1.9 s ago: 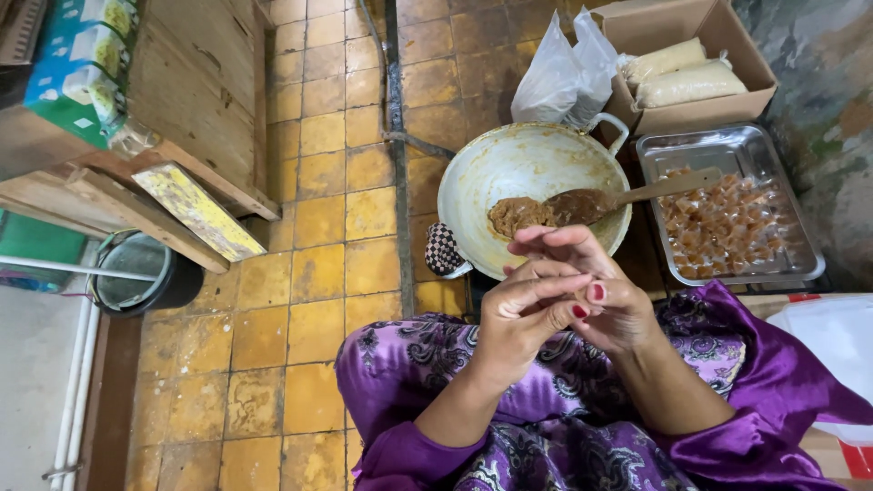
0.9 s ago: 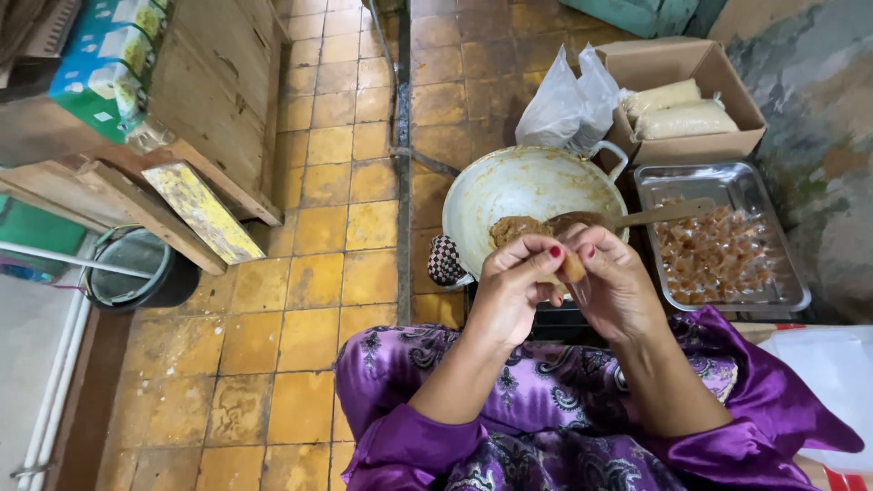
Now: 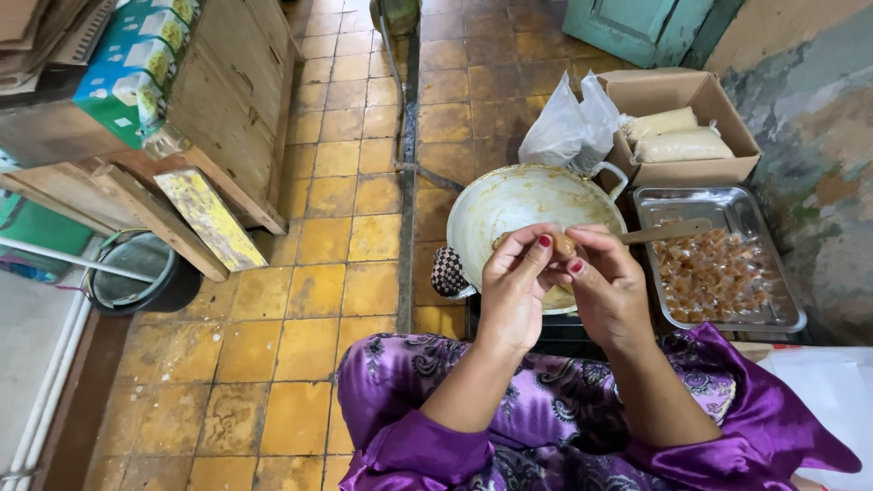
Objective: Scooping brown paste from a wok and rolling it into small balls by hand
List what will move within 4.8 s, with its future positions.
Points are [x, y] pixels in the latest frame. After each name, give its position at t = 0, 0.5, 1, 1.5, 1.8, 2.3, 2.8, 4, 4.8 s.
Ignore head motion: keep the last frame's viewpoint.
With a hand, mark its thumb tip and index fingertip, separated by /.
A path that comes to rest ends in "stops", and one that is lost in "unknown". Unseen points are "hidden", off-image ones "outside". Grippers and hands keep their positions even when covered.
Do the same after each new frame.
brown paste ball in clear wrapper: [562, 247] [572, 255] [584, 260] [584, 257] [587, 258] [592, 258] [590, 260] [575, 260] [601, 270]
left hand: [546, 237]/[552, 232] [558, 246]/[563, 235] [568, 257]/[572, 245] [579, 260]/[580, 249] [567, 249]/[568, 238] [584, 264]/[585, 246] [583, 267]/[582, 255] [560, 264]/[558, 238] [597, 283]/[596, 274]
right hand: [575, 260]/[574, 234] [581, 260]/[583, 242] [594, 265]/[588, 252] [593, 261]/[590, 254] [611, 246]/[587, 234] [602, 264]/[598, 258] [599, 269]/[594, 262] [594, 257]/[589, 255] [596, 287]/[593, 283]

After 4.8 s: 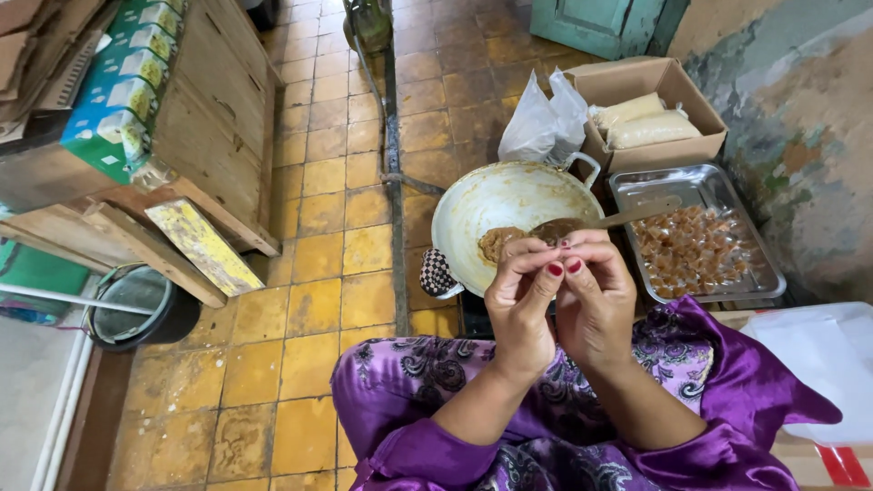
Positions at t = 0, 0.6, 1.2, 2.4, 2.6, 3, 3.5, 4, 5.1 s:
small metal spoon: hidden hidden [566, 274] [566, 274] [566, 274] [566, 274] [566, 274] [566, 274] [548, 267]
small clear plastic wrapper: hidden hidden hidden hidden hidden [871, 382] [840, 388] [862, 333] hidden
left hand: [556, 263]/[556, 255] [559, 257]/[561, 249] [472, 308]/[470, 295] [478, 302]/[485, 297] [473, 305]/[478, 298] [469, 309]/[472, 301] [487, 306]/[491, 299] [537, 302]/[542, 296] [436, 272]/[434, 263]
right hand: [560, 268]/[558, 265] [560, 267]/[558, 266] [733, 249]/[738, 242] [864, 384]/outside outside outside [866, 376]/[867, 376] outside [561, 277]/[564, 273]

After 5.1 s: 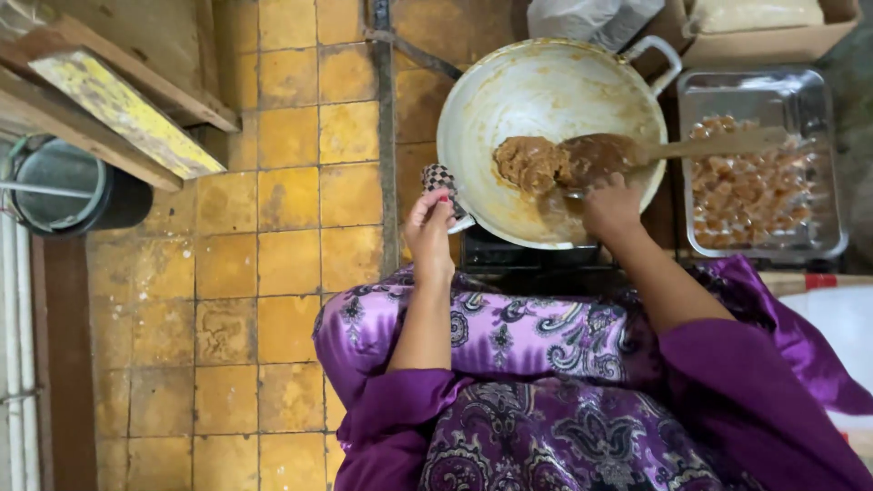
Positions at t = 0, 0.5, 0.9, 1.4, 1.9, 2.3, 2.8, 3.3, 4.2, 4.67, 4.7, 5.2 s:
small metal spoon: [578, 195] [555, 174] [548, 199] [543, 198] [548, 186] [551, 186] [555, 196] [562, 192] [546, 194] [550, 197] [550, 198] [550, 204]
right hand: [590, 208]/[594, 201] [575, 201]/[564, 180] [559, 208]/[562, 207] [553, 210]/[556, 215] [561, 212]/[560, 205] [552, 205]/[564, 214] [567, 215]/[572, 214] [567, 209]/[580, 209] [561, 217]/[560, 218] [566, 215]/[567, 209] stops

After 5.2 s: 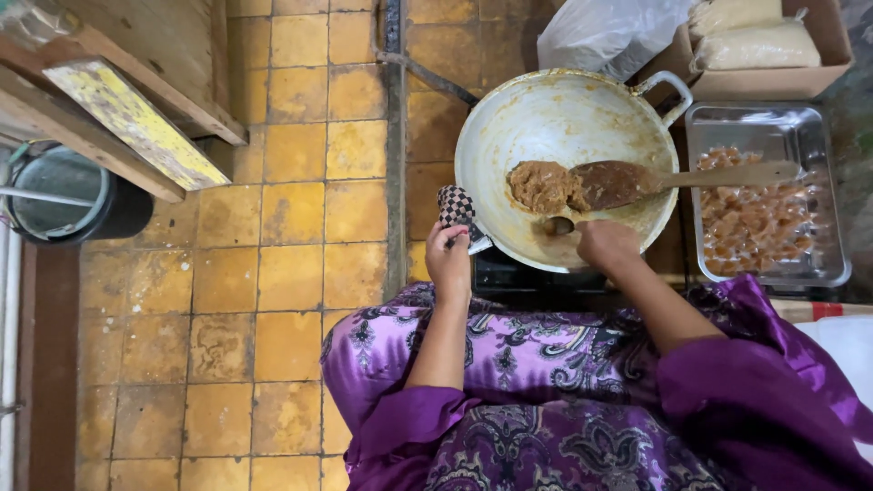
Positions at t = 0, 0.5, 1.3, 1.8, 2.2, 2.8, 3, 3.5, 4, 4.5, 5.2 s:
small metal spoon: [565, 226] [560, 239] [627, 208] [629, 206] [631, 216] [641, 227] [639, 225] [604, 198] hidden hidden hidden
small clear plastic wrapper: hidden hidden [553, 225] [587, 219] [598, 224] [620, 222] [620, 225] [565, 200] [571, 215] [623, 262] [696, 320]
small dollop of brown paste: hidden hidden [600, 197] [597, 203] [612, 201] [624, 217] [620, 214] [564, 204] [569, 211] [623, 257] [693, 312]
left hand: [465, 236]/[464, 228] [463, 236]/[464, 228] [552, 232]/[533, 209] [599, 239]/[588, 190] [614, 243]/[588, 184] [618, 243]/[597, 189] [611, 239]/[592, 190] [558, 220]/[540, 188] [554, 221]/[546, 200] [598, 253]/[601, 239] [693, 335]/[688, 276]
right hand: [581, 241]/[581, 238] [589, 245]/[575, 245] [651, 258]/[643, 222] [653, 261]/[651, 225] [642, 260]/[649, 227] [636, 258]/[642, 232] [636, 256]/[646, 230] [634, 225]/[625, 208] [607, 219]/[590, 208] [644, 267]/[639, 249] [749, 341]/[733, 266]

